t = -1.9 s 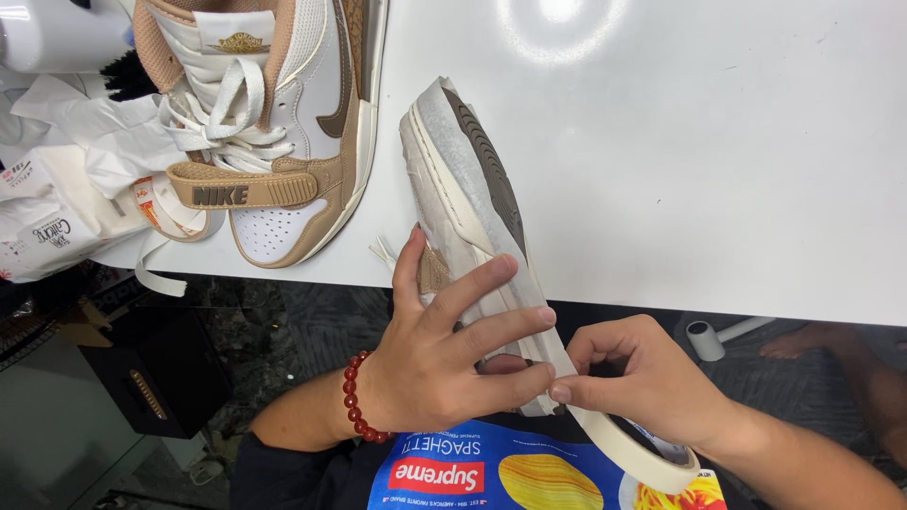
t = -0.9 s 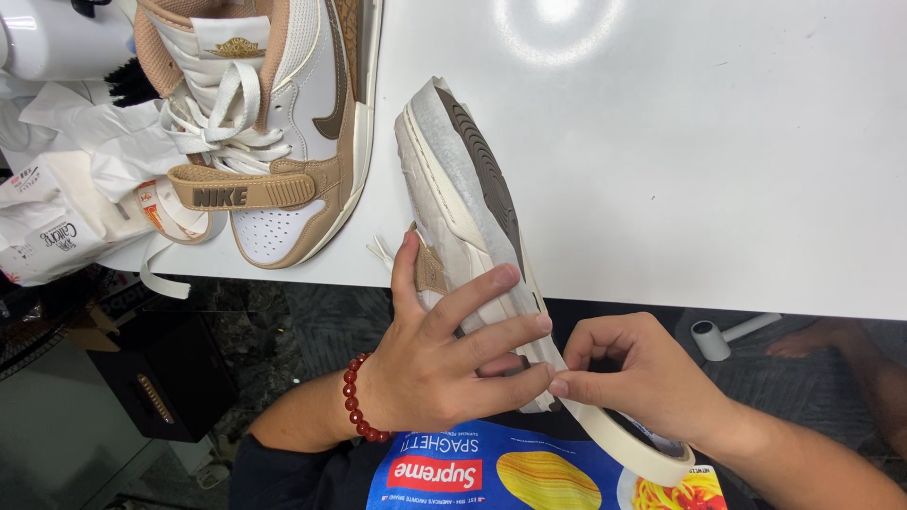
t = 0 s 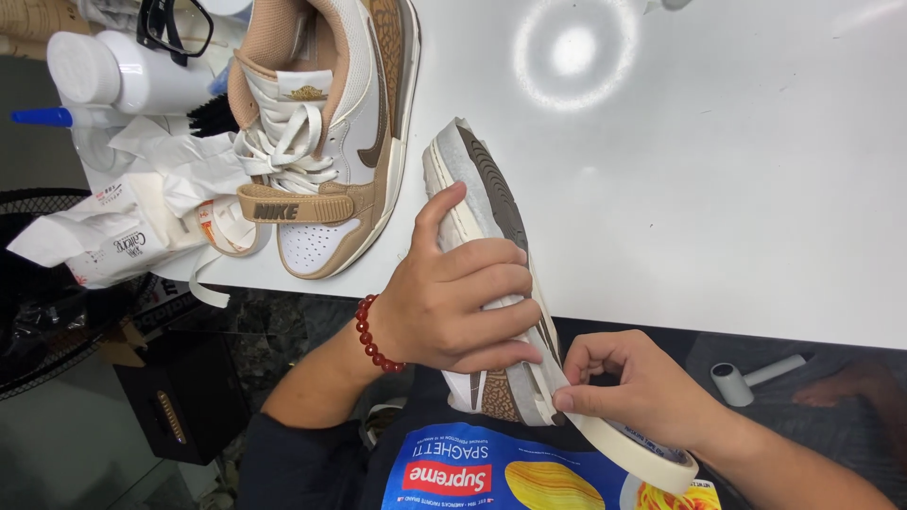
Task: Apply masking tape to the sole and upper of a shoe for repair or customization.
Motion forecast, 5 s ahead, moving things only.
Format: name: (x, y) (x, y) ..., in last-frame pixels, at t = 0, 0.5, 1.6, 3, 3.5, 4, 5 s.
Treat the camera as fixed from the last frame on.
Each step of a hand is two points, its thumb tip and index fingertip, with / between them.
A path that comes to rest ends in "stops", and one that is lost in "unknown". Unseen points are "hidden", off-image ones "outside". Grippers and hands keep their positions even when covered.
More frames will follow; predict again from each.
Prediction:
white and tan sneaker with masking tape: (489, 276) (493, 276) (508, 259) (485, 261) (500, 262) (516, 105) (532, 95)
roll of cream masking tape: (638, 449) (644, 448) (656, 446) (647, 443) (654, 445) (658, 331) (641, 344)
left hand: (542, 360)/(523, 315) (542, 392)/(527, 319) (536, 302)/(526, 244) (537, 397)/(540, 394) (542, 407)/(492, 312) (580, 259)/(569, 197) (573, 258)/(586, 243)
right hand: (561, 400)/(571, 397) (560, 402)/(570, 399) (569, 378)/(579, 399) (566, 395)/(579, 396) (577, 381)/(583, 392) (610, 238)/(605, 246) (603, 248)/(606, 268)

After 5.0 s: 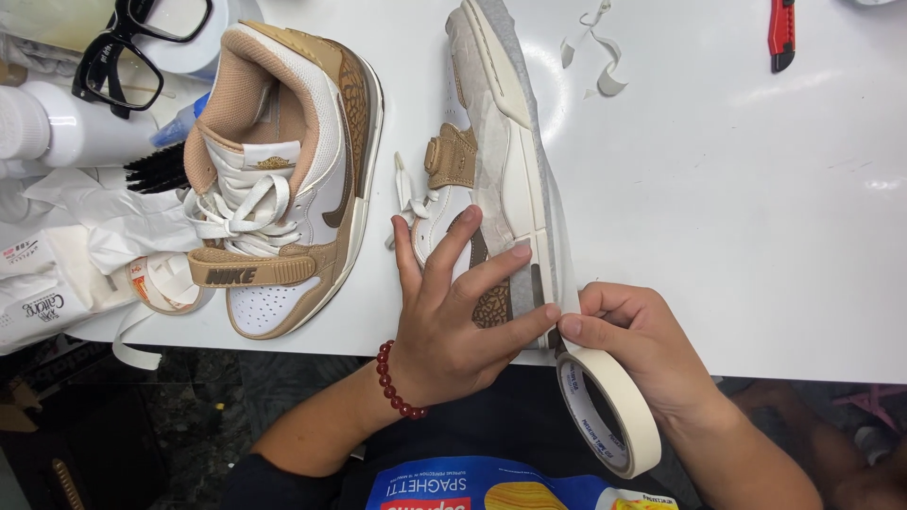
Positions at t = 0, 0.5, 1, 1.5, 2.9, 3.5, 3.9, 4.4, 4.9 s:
roll of cream masking tape: (607, 411) (615, 417) (616, 419) (594, 415) (574, 419) (574, 421) (572, 420) (577, 417) (586, 409)
left hand: (541, 330)/(553, 320) (543, 334)/(563, 307) (542, 336)/(557, 326) (540, 328)/(565, 314) (542, 332)/(568, 320) (546, 333)/(546, 323) (552, 349)/(571, 341) (532, 352)/(536, 343) (530, 354)/(570, 336)
right hand: (567, 318)/(570, 335) (565, 323)/(567, 338) (566, 329)/(577, 343) (565, 329)/(571, 333) (567, 336)/(572, 353) (568, 342)/(570, 355) (564, 343)/(570, 355) (565, 344)/(558, 339) (564, 340)/(562, 349)

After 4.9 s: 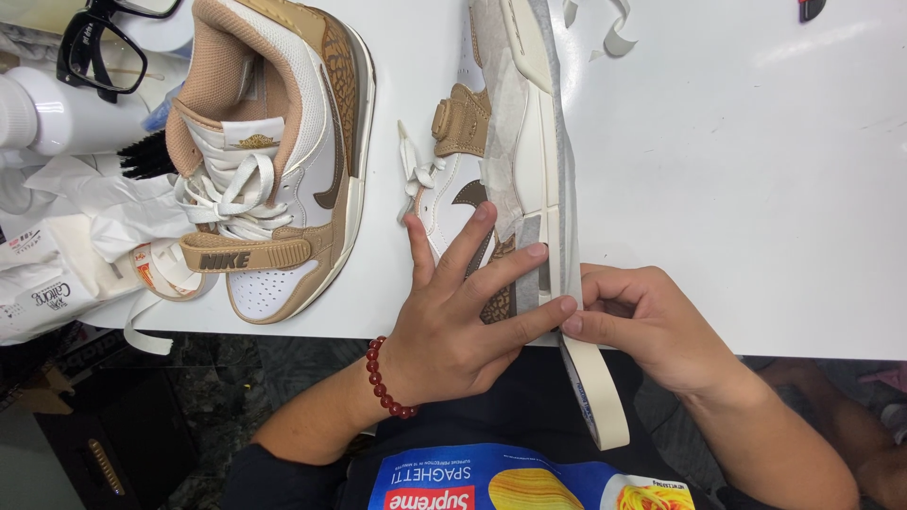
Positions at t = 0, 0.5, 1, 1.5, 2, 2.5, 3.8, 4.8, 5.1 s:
white and tan sneaker with masking tape: (505, 153) (501, 153) (505, 156) (506, 155) (507, 157) (507, 159) (505, 144) (512, 146) (538, 141)
roll of cream masking tape: (592, 390) (586, 383) (606, 357) (608, 357) (603, 360) (606, 303) (606, 303) (613, 310) (620, 322)
red utility knife: (811, 9) (811, 9) (811, 9) (811, 9) (811, 9) (811, 9) (661, 271) (690, 277) (691, 313)
left hand: (533, 334)/(573, 314) (537, 334)/(559, 327) (537, 334)/(557, 326) (538, 331)/(575, 297) (539, 334)/(573, 309) (538, 335)/(576, 309) (544, 323)/(576, 314) (542, 331)/(580, 326) (561, 335)/(610, 283)
right hand: (568, 319)/(566, 329) (573, 317)/(578, 324) (567, 309)/(575, 297) (566, 320)/(570, 298) (566, 323)/(565, 304) (638, 233)/(631, 216) (648, 282)/(637, 257) (623, 297)/(670, 289) (599, 316)/(672, 304)

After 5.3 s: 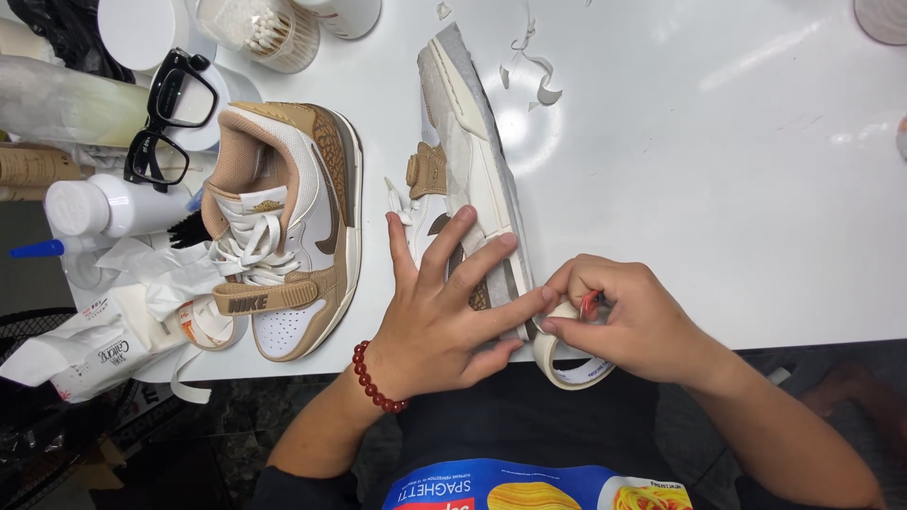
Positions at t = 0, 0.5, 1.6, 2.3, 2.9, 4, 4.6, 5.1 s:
white and tan sneaker with masking tape: (471, 191) (473, 193) (475, 196) (456, 197) (470, 195) (415, 277) (425, 275) (400, 280)
roll of cream masking tape: (575, 347) (579, 352) (595, 262) stops
red utility knife: (590, 305) (603, 298) hidden (533, 372) (487, 407) outside outside outside
left hand: (518, 345)/(549, 302) (524, 344)/(539, 308) (521, 354)/(503, 282) (505, 281)/(477, 202) (494, 186)/(416, 95) (445, 336)/(366, 160) (378, 251)/(383, 149) (367, 288)/(340, 173)
right hand: (549, 326)/(601, 315) (554, 318)/(608, 322) (687, 200)/(714, 235) (543, 337)/(540, 349) (540, 315)/(540, 329) (529, 385)/(553, 369) (664, 436)/(615, 421) (522, 420)/(546, 412)

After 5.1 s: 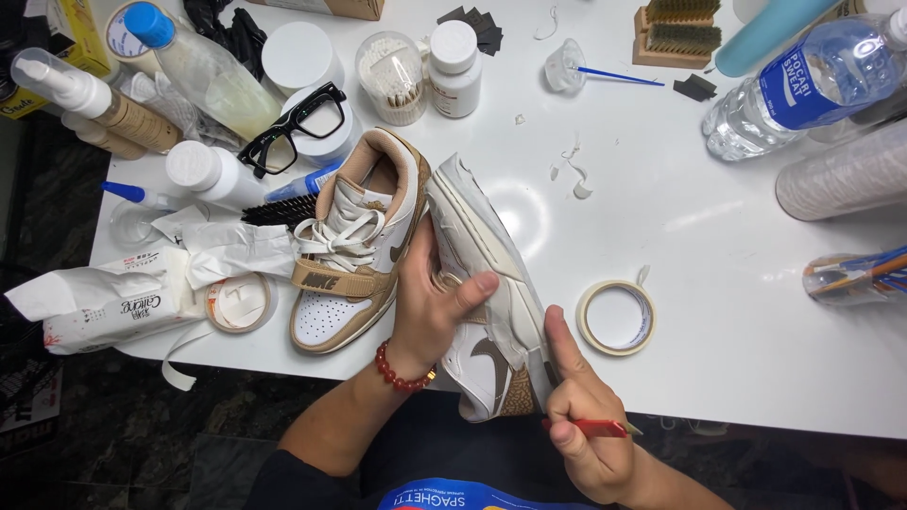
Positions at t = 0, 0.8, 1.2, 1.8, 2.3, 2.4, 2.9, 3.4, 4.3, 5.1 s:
white and tan sneaker with masking tape: (490, 290) (501, 304) (523, 295) (546, 287) (566, 296) (573, 294) (595, 295) (612, 316) (638, 334) (635, 280)
red utility knife: (592, 428) (588, 402) (640, 394) (641, 368) (672, 373) (715, 344) (778, 306) (813, 334) (797, 212) (834, 110)
left hand: (494, 277)/(469, 205) (540, 353)/(469, 225) (563, 363)/(472, 217) (594, 349)/(490, 213) (607, 350)/(521, 229) (614, 354)/(529, 224) (614, 363)/(548, 219) (624, 385)/(583, 245) (634, 398)/(617, 259) (500, 343)/(496, 304)
right hand: (563, 421)/(563, 436) (542, 393)/(544, 399) (561, 367)/(585, 380) (562, 336)/(595, 348) (587, 335)/(625, 353) (612, 321)/(636, 351) (645, 286)/(693, 329) (688, 304)/(702, 335) (686, 258)/(720, 265) (768, 164)/(764, 183)

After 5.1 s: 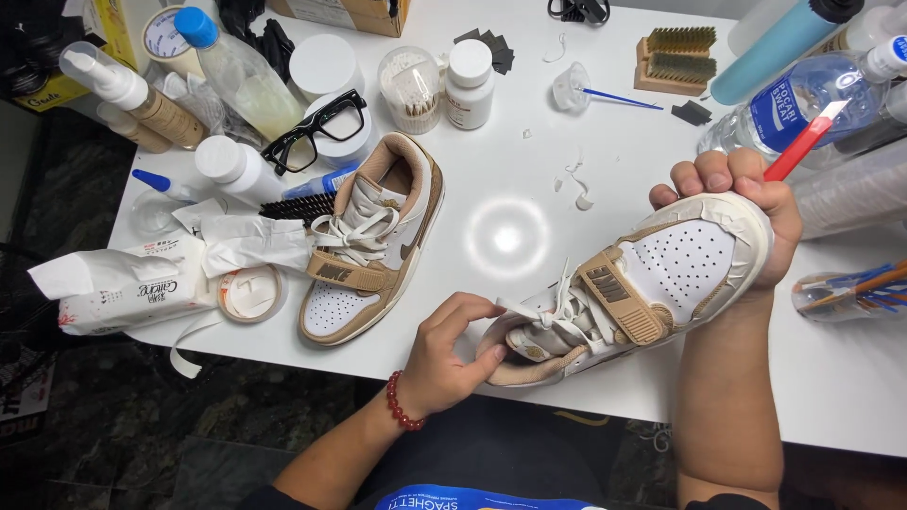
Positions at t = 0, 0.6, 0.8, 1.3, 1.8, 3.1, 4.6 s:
white and tan sneaker with masking tape: (631, 290) (619, 287) (617, 289) (620, 297) (616, 298) (565, 283) (572, 282)
red utility knife: (801, 146) (763, 128) (760, 129) (761, 135) (779, 146) (744, 132) (739, 129)
left hand: (500, 349)/(499, 310) (515, 381)/(547, 327) (504, 370)/(506, 355) (527, 400)/(529, 376) (548, 351)/(530, 333) (485, 322)/(490, 299) unknown
right hand: (747, 191)/(744, 206) (715, 168)/(715, 193) (716, 170)/(715, 192) (713, 177)/(712, 196) (720, 186)/(721, 207) (675, 168)/(682, 191) (698, 150)/(681, 185)

